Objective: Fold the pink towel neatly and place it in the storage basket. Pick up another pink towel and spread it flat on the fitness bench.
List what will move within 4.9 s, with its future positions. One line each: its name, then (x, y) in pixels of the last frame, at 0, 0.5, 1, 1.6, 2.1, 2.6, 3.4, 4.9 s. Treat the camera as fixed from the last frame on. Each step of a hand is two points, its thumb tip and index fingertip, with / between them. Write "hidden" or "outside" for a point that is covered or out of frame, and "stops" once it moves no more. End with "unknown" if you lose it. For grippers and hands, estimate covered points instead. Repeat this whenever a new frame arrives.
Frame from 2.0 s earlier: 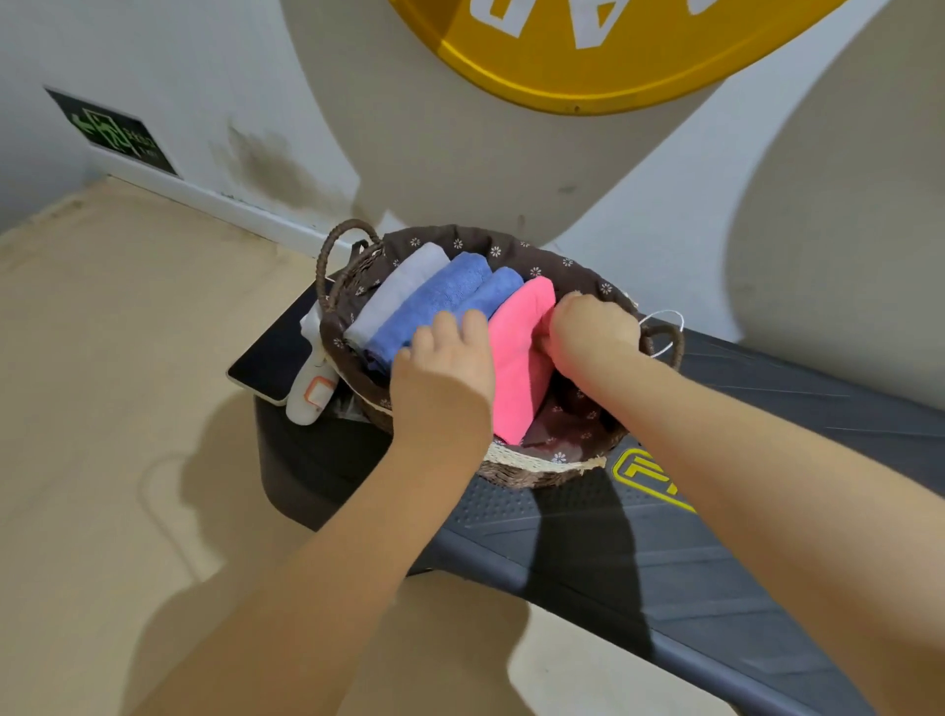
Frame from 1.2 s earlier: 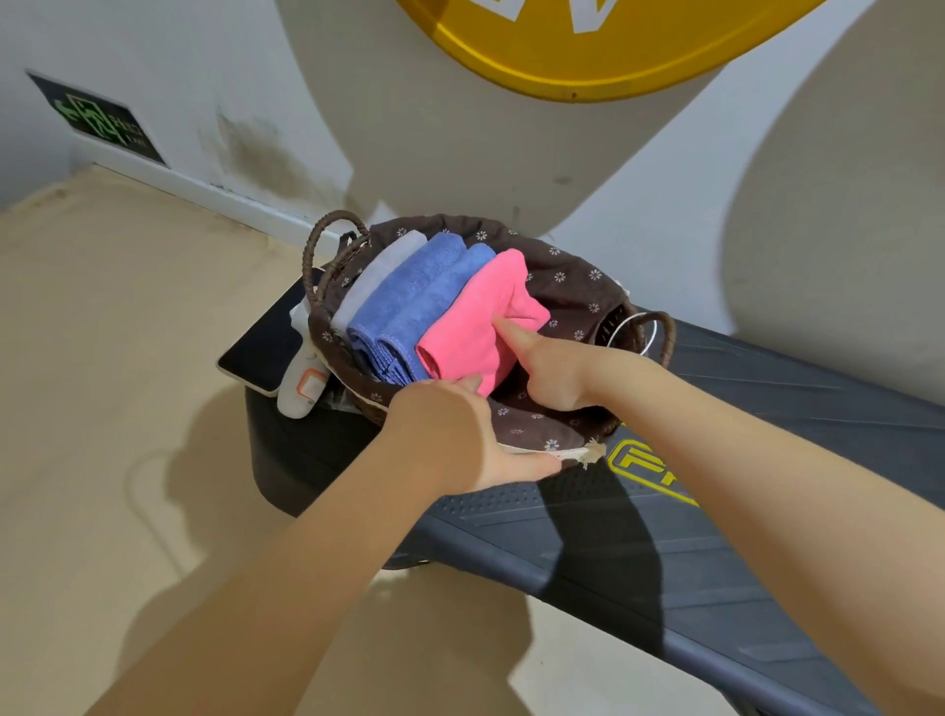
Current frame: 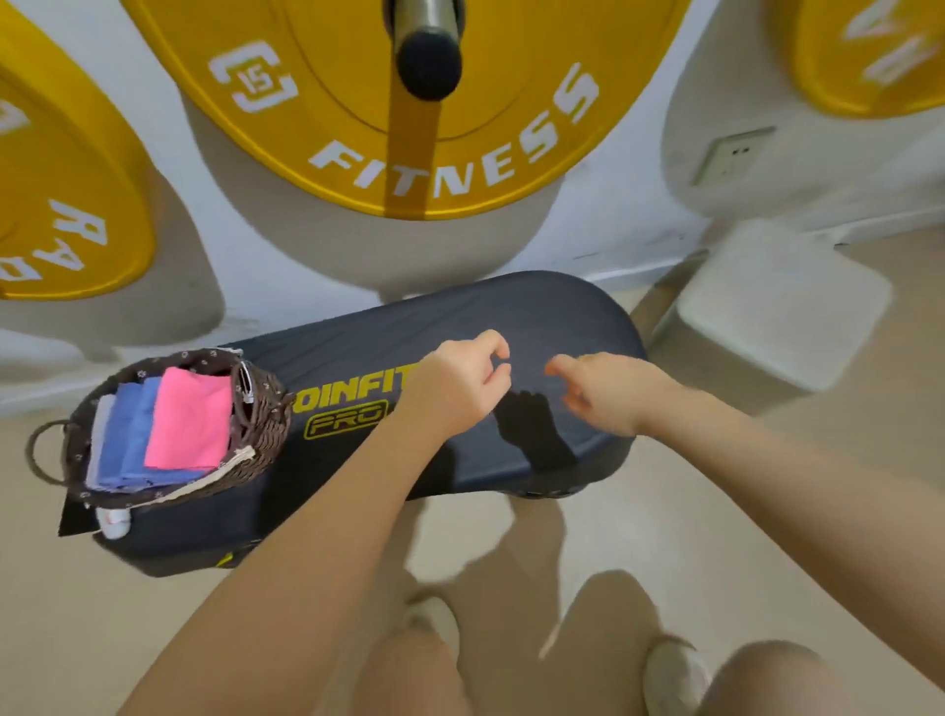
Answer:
left hand: (503, 359)/(501, 350) outside/(888, 434) unknown
right hand: (564, 383)/(548, 360) outside unknown

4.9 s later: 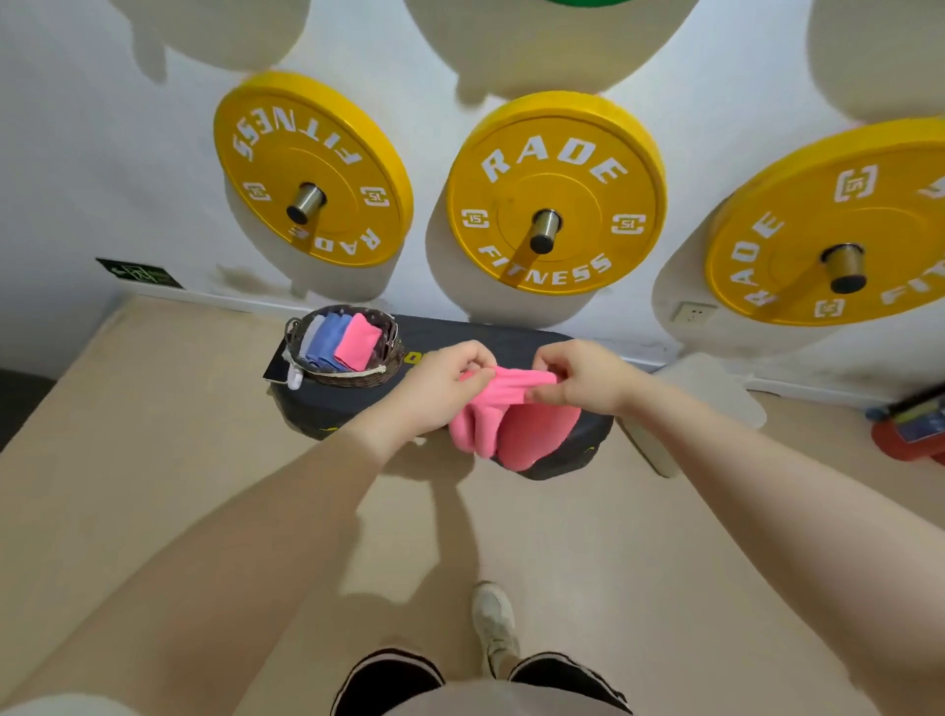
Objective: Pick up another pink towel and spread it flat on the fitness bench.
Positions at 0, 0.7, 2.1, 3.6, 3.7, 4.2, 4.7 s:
pink towel: (509, 413) (481, 368) (499, 399) (474, 388) (482, 385) (467, 386) (454, 388)
left hand: (490, 370)/(493, 375) (419, 289)/(423, 290) (449, 332)/(447, 332) (393, 389)/(379, 382) (399, 386)/(388, 379) (515, 392)/(517, 388) (536, 419)/(538, 413)
right hand: (525, 395)/(544, 388) (529, 297)/(525, 290) (554, 346)/(551, 351) (423, 350)/(417, 330) (435, 352)/(432, 333) (560, 361)/(569, 352) (571, 366)/(570, 360)

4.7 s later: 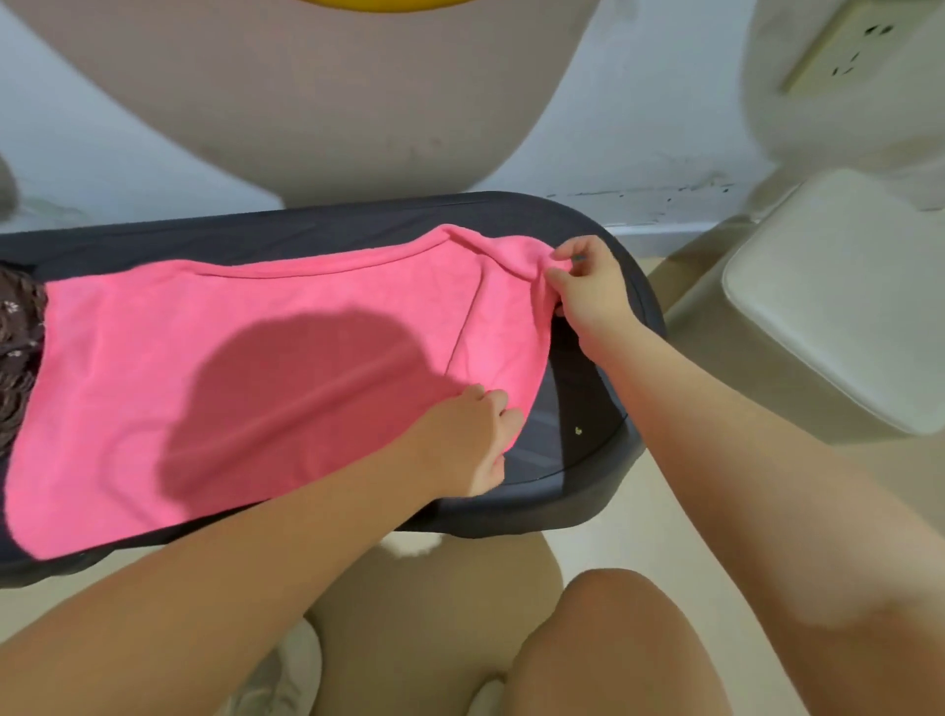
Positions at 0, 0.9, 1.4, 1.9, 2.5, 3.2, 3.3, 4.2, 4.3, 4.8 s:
pink towel: (288, 384) (357, 367) (367, 389) (374, 388) (254, 403) (210, 422) (193, 429) (198, 423) (186, 426) (205, 415)
left hand: (495, 449)/(498, 428) (549, 438)/(560, 371) (604, 481)/(613, 406) (548, 505)/(539, 412) (243, 456)/(226, 401) (74, 485)/(92, 494) (56, 487)/(84, 489) (83, 506)/(72, 543) (77, 509)/(68, 548) (82, 530)/(59, 572)
right hand: (557, 271)/(552, 255) (635, 341)/(666, 334) (689, 389)/(696, 403) (638, 427)/(642, 425) (253, 382)/(235, 358) (86, 485)/(93, 483) (64, 516)/(63, 508) (166, 307)/(146, 320) (124, 284)/(90, 296) (112, 313)/(109, 279)

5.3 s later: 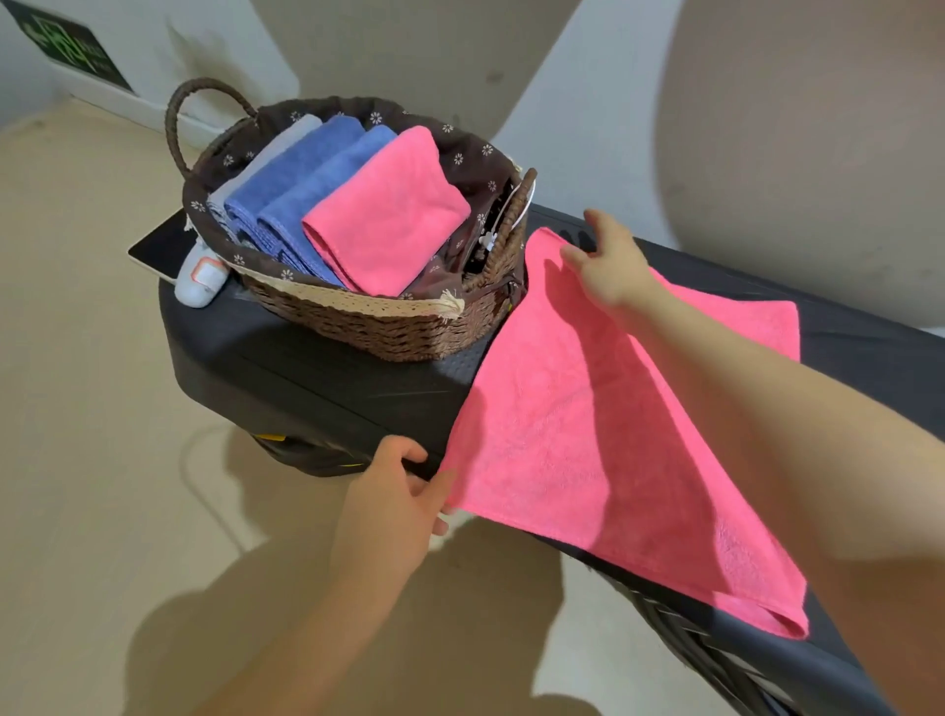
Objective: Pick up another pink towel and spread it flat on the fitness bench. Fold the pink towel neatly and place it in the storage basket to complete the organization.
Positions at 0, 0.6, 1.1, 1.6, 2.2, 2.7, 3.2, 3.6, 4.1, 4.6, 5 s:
pink towel: (613, 421) (632, 422) (643, 428) (630, 429) (655, 423) (685, 406) outside outside (843, 428) (809, 490) (759, 522)
left hand: (447, 464)/(429, 458) (468, 447)/(433, 450) (461, 471)/(437, 433) (469, 470)/(464, 491) (497, 400)/(505, 390) (511, 369)/(512, 382) outside outside (612, 385)/(617, 415) (595, 487)/(572, 478) (602, 440)/(624, 448)
right hand: (565, 248)/(584, 215) (775, 508)/(779, 512) (794, 614)/(799, 613) (793, 551)/(791, 540) (881, 572)/(867, 540) outside unknown

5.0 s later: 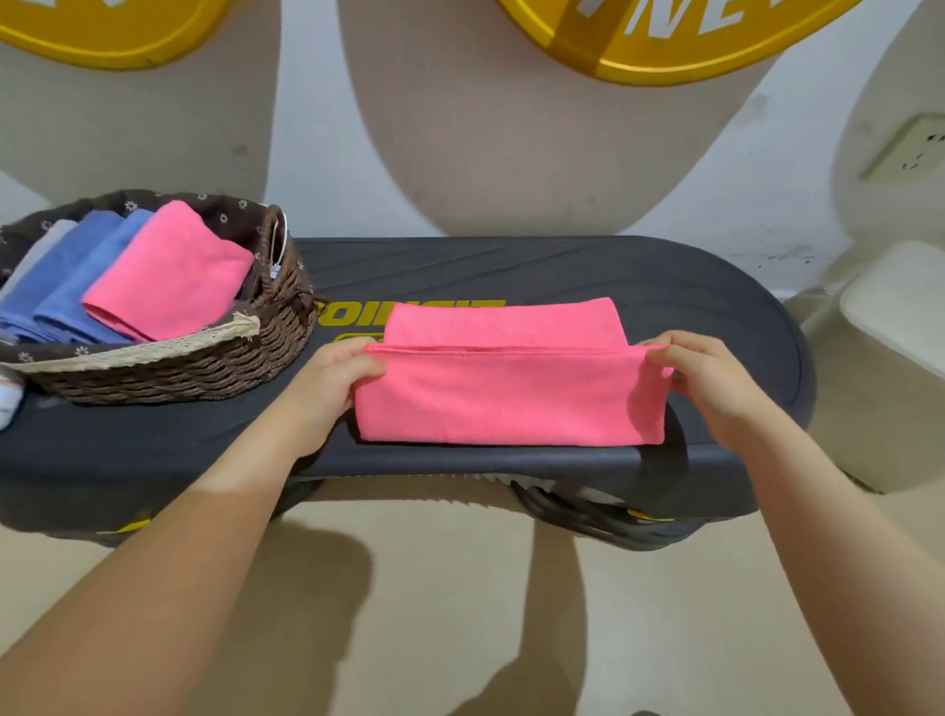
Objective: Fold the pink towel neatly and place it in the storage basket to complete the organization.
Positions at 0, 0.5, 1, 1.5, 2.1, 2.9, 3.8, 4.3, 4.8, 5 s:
pink towel: (509, 376) (505, 361) (507, 358) (507, 356) (499, 356) (459, 340) (460, 347) (492, 348) (518, 338) (512, 346)
left hand: (390, 368)/(404, 365) (391, 297)/(391, 318) (402, 298)/(382, 301) (503, 361)/(465, 305) (574, 358)/(561, 306) (446, 347)/(475, 317) (419, 344)/(398, 354) (456, 308)/(450, 298) (537, 349)/(528, 289) (493, 339)/(497, 318)
right hand: (648, 357)/(645, 365) (611, 301)/(608, 314) (605, 293)/(615, 310) (523, 359)/(533, 314) (597, 352)/(629, 349) (494, 334)/(508, 293) (458, 352)/(483, 306) (476, 323)/(461, 323) (515, 302)/(532, 287) (483, 325)/(506, 304)

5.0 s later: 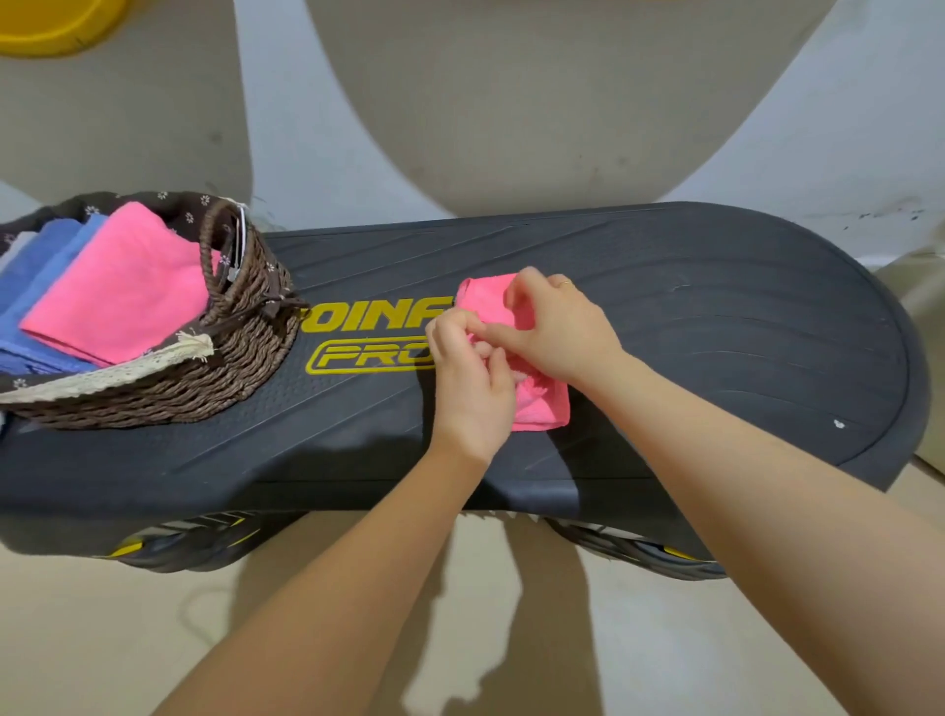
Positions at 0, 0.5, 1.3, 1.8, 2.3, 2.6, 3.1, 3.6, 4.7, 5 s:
pink towel: (118, 285) (118, 285) (118, 285) (118, 285) (118, 285) (118, 285) (118, 285) (103, 239) (121, 291) (120, 290)
pink towel: (514, 354) (523, 351) (513, 351) (513, 335) (313, 290) (40, 243) (144, 262) (163, 276) (154, 283) (140, 277)
left hand: (489, 347)/(489, 323) (570, 386)/(502, 289) (512, 421)/(502, 375) (539, 429)/(511, 364) (311, 305)/(286, 239) outside (97, 274)/(76, 191) (134, 337)/(131, 286) (32, 272)/(32, 226) (23, 261)/outside
right hand: (478, 329)/(509, 300) (529, 294)/(549, 308) (581, 354)/(523, 303) (535, 403)/(517, 355) (330, 206)/(314, 225) outside/(48, 91) (184, 207)/(189, 226) (207, 236)/(226, 228) (90, 241)/(171, 243) (49, 275)/(147, 222)

